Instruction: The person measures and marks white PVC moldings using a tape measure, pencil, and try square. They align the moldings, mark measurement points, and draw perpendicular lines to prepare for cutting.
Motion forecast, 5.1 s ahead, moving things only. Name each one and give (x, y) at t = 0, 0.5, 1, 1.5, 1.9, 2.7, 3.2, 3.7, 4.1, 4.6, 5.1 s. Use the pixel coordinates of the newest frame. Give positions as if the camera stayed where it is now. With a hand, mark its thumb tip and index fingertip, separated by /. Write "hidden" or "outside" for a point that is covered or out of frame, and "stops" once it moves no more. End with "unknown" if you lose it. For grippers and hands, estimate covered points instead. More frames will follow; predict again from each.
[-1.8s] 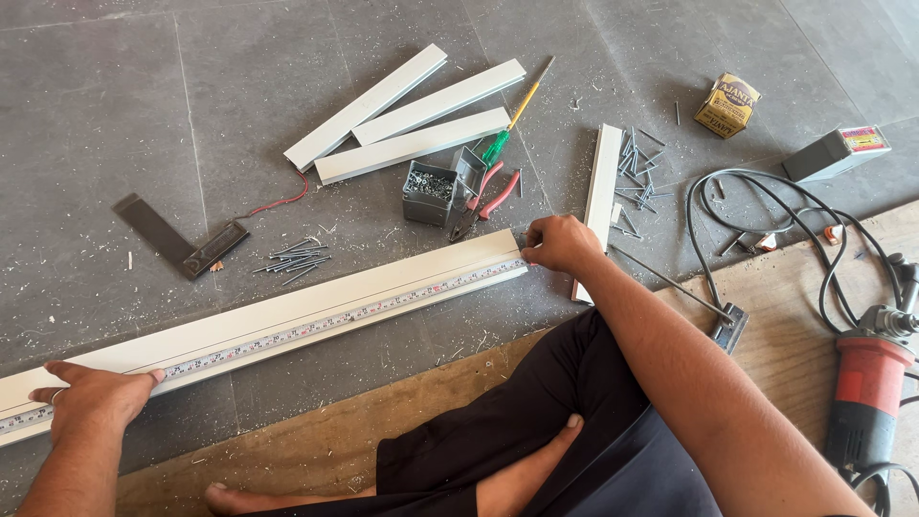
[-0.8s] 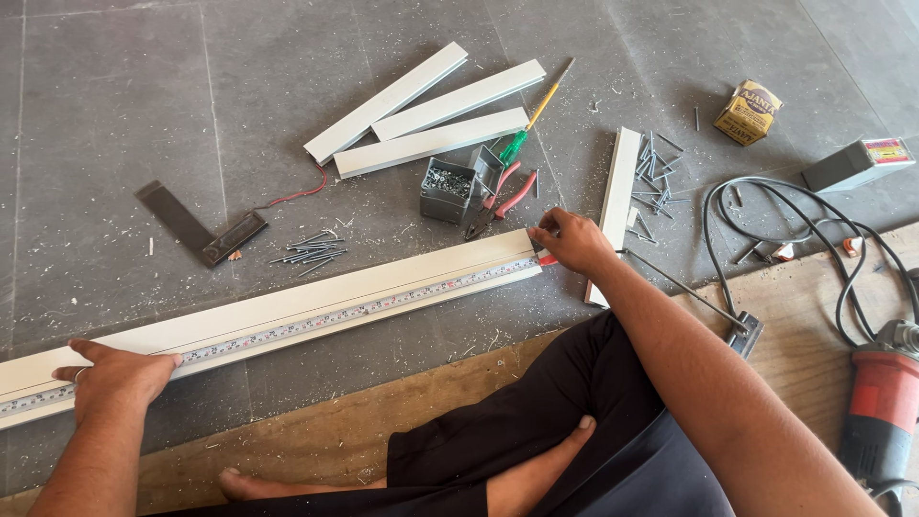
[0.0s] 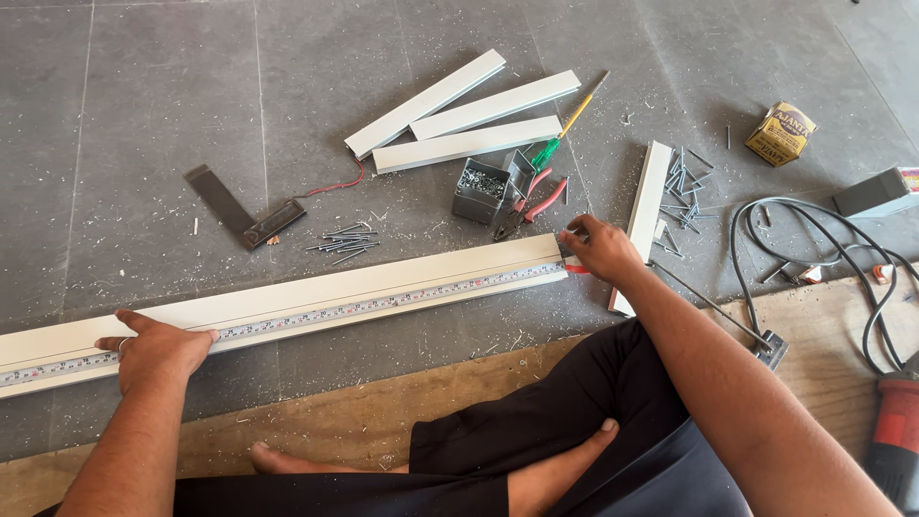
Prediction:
short dark pencil: (572, 236) (583, 223) (564, 251) (570, 249) (561, 256) stops
left hand: (216, 334)/(109, 312) (219, 334)/(110, 304) (224, 340)/(117, 299) (225, 337)/(121, 305) (224, 338)/(125, 303) stops
right hand: (562, 234)/(574, 230) (573, 220)/(575, 222) (559, 246)/(559, 245) (560, 237)/(572, 248) (547, 250)/(555, 248) stops

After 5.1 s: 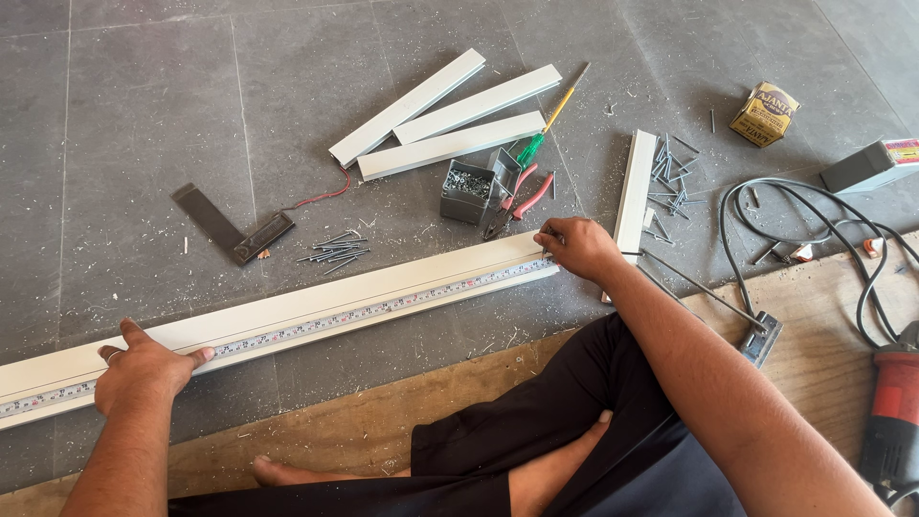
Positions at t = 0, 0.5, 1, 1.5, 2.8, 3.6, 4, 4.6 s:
red and white tape measure: (304, 327) (303, 326) (302, 327) (299, 327) (223, 338) (215, 342) stops
short dark pencil: (551, 246) (548, 244) (550, 243) (552, 239) (250, 311) (238, 316) stops
left hand: (214, 349)/(118, 323) (212, 349)/(115, 323) (211, 346)/(113, 323) (207, 348)/(107, 324) (177, 337)/(115, 276) (185, 335)/(116, 270) (181, 328)/(115, 266) (176, 328)/(114, 264)
right hand: (536, 237)/(546, 238) (532, 240)/(539, 236) (535, 236)/(543, 235) (539, 231)/(548, 233) (242, 321)/(240, 317) (230, 327)/(230, 321) stops

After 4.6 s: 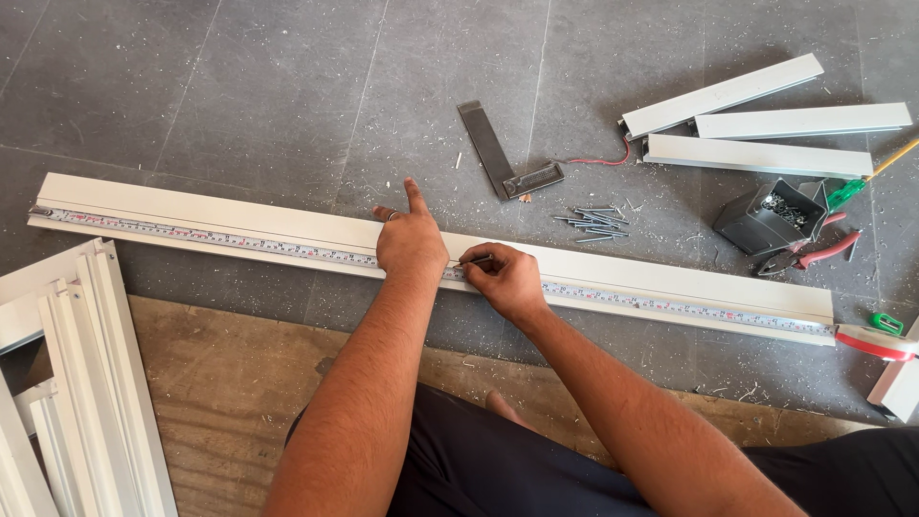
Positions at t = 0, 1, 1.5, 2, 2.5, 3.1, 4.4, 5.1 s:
red and white tape measure: (452, 273) (452, 273) (454, 273) (459, 278) (484, 278) (480, 277) (559, 255) (585, 346)
short dark pencil: (475, 260) (475, 258) (487, 244) hidden hidden hidden (592, 325) (728, 305)
left hand: (428, 250)/(400, 174) (426, 249)/(399, 175) (429, 248)/(398, 175) (428, 263)/(395, 188) (444, 268)/(396, 194) (448, 266)/(397, 195) (564, 295)/(565, 309) (575, 365)/(544, 369)
right hand: (467, 270)/(467, 260) (467, 267)/(467, 258) (479, 257)/(475, 246) (830, 308)/(824, 271) (832, 354)/(829, 318) (818, 347)/(827, 324) (583, 331)/(580, 318) (707, 298)/(701, 293)

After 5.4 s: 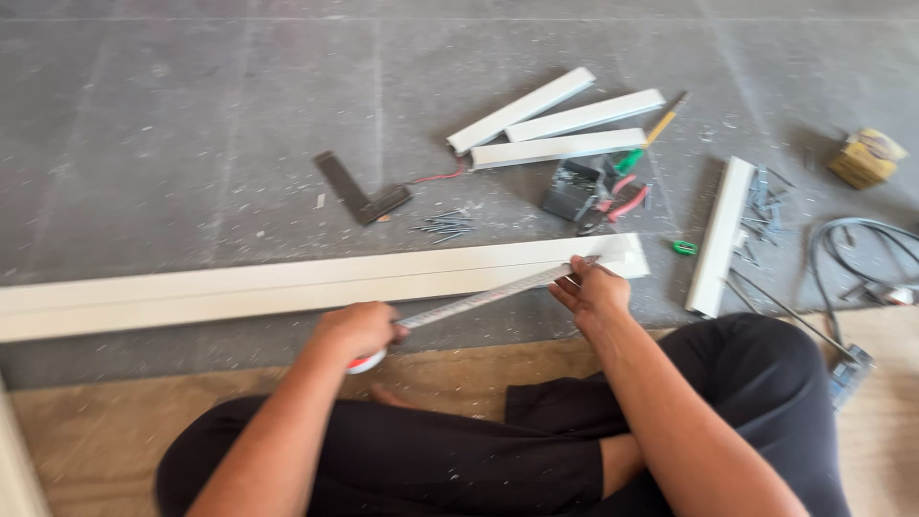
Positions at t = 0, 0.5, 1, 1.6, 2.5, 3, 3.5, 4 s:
red and white tape measure: (452, 307) (448, 279) (443, 276) (456, 271) (450, 273) (451, 271) (446, 270) (442, 267)
short dark pencil: (589, 261) (644, 260) (642, 257) (642, 256) (646, 261) (645, 262) (579, 258) (317, 291)
left hand: (407, 332)/(397, 331) (300, 299)/(286, 296) (302, 294)/(290, 292) (297, 288)/(285, 286) (280, 287)/(273, 286) (278, 287)/(272, 284) (276, 287)/(269, 278) (275, 289)/(267, 277)
right hand: (576, 261)/(576, 260) (649, 250)/(653, 253) (636, 250)/(646, 251) (622, 258)/(643, 257) (625, 262)/(649, 264) (624, 263)/(647, 264) (573, 250)/(562, 231) (354, 323)/(316, 294)

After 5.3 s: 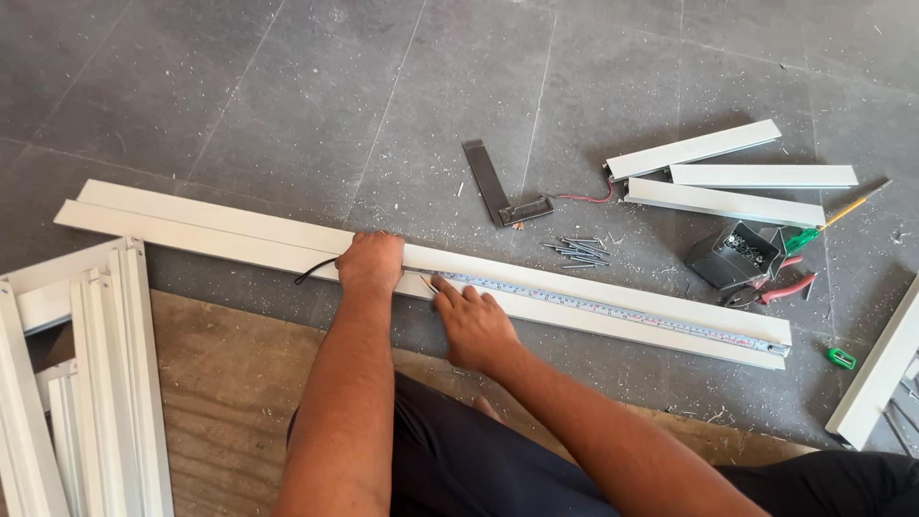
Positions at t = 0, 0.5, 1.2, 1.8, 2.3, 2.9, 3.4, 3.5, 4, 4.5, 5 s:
red and white tape measure: (567, 300) (571, 305) (474, 296) (509, 314) (438, 262) (366, 270) (323, 257) (323, 258) (317, 266) (335, 266) (341, 268)
short dark pencil: (431, 286) (621, 327) (494, 321) (574, 329) (536, 295) (528, 284) (476, 268) (474, 268) (478, 276) (478, 273) (485, 269)
left hand: (392, 274)/(396, 257) (396, 284)/(395, 270) (471, 290)/(472, 298) (410, 229)/(435, 257) (389, 226)/(389, 243) (301, 243)/(311, 252) (291, 248)/(298, 261) (288, 248)/(296, 264) (292, 254)/(274, 269) (305, 262)/(263, 249) (331, 260)/(267, 244)
right hand: (463, 339)/(442, 302) (609, 367)/(603, 338) (464, 332)/(467, 310) (575, 356)/(569, 340) (538, 305)/(537, 295) (528, 309)/(528, 303) (472, 291)/(474, 289) (468, 294)/(472, 289) (472, 302)/(476, 295) (472, 299)/(479, 292) (475, 299)/(481, 288)

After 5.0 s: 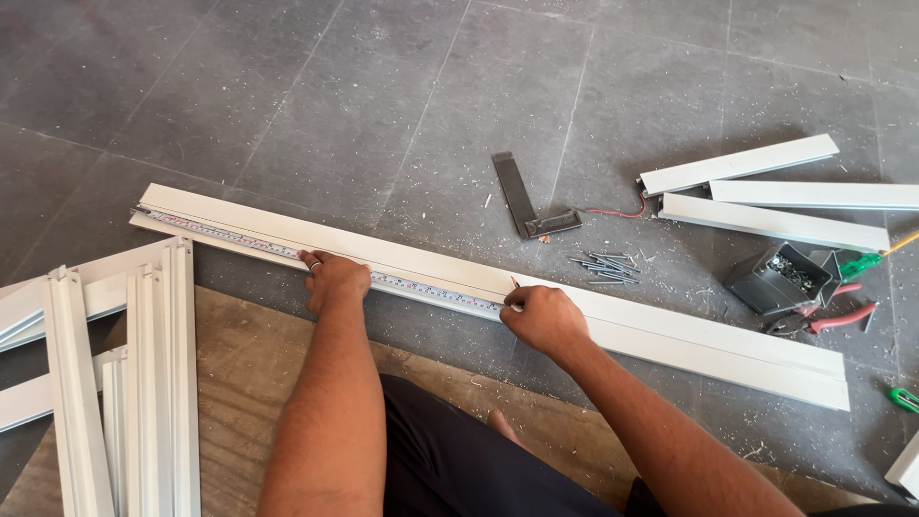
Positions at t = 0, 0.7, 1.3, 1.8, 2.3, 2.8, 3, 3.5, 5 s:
red and white tape measure: (376, 277) (370, 272) (360, 268) (363, 271) (356, 269) (345, 264) stops
short dark pencil: (517, 286) (533, 290) (536, 282) (537, 287) (539, 261) (479, 279) stops
left hand: (367, 269)/(309, 251) (399, 270)/(315, 248) (516, 338)/(501, 290) (535, 392)/(514, 303) (525, 407)/(516, 316) (534, 401)/(515, 323) (536, 401)/(520, 328) (538, 399)/(521, 335) (539, 400)/(522, 343)
right hand: (505, 315)/(512, 305) (529, 307)/(539, 313) (525, 306)/(541, 304) (520, 309)/(539, 309) (524, 274)/(525, 267) (473, 285)/(470, 278) stops

